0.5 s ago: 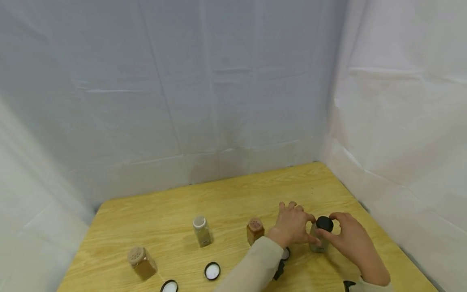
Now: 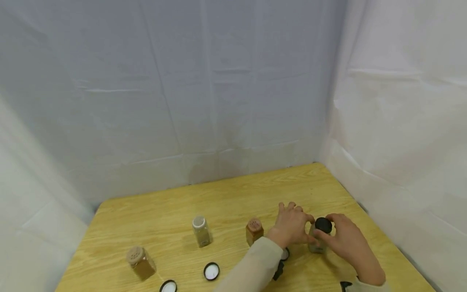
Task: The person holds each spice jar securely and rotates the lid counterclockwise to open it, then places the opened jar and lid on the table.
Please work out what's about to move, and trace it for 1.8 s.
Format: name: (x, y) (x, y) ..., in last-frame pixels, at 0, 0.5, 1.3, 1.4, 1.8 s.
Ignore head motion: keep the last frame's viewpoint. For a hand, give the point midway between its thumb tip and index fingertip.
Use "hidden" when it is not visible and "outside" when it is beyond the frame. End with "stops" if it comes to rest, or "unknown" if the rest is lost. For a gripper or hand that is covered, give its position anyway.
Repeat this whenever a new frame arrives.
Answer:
black spice jar lid: (323, 225) (323, 225) (324, 224) (326, 224) (335, 232)
right hand: (310, 222) (310, 221) (310, 220) (311, 220) (318, 229)

